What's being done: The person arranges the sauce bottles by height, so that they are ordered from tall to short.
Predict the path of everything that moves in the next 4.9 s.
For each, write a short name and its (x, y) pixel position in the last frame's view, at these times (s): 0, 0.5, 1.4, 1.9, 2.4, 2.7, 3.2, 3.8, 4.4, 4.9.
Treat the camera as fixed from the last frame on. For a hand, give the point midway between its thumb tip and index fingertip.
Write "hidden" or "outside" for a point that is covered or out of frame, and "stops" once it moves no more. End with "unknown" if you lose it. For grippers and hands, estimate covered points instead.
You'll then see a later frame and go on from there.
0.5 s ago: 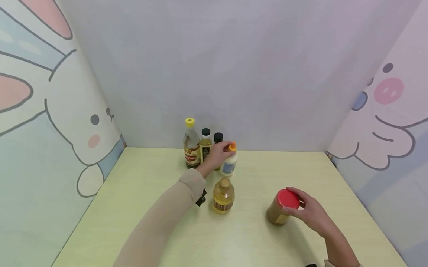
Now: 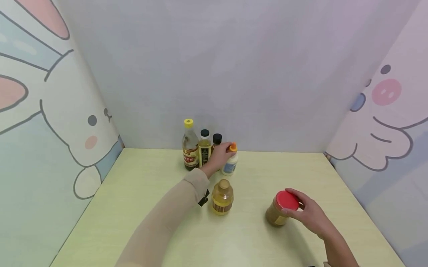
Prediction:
left hand: (236, 149) (235, 148) (233, 145) (229, 151) (225, 161) (224, 166) (227, 177) (228, 185) (228, 188) (228, 189)

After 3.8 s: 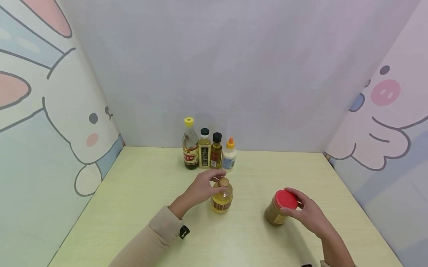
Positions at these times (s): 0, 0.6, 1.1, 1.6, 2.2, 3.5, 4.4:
round yellow oil bottle with gold cap: (222, 197) (222, 197) (221, 196) (228, 191) (237, 180) (245, 168) (245, 165)
left hand: (227, 183) (227, 187) (228, 187) (234, 181) (245, 170) (253, 159) (252, 155)

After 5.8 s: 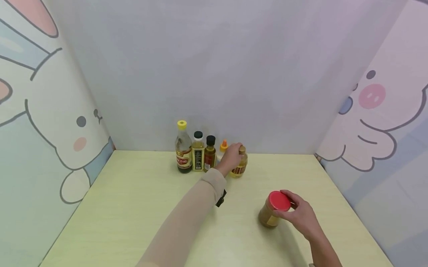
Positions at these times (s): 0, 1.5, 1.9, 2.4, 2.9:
brown sauce jar with red lid: (274, 210) (270, 197) (266, 188) (263, 177) (259, 166)
right hand: (278, 203) (276, 190) (272, 181) (267, 169) (264, 159)

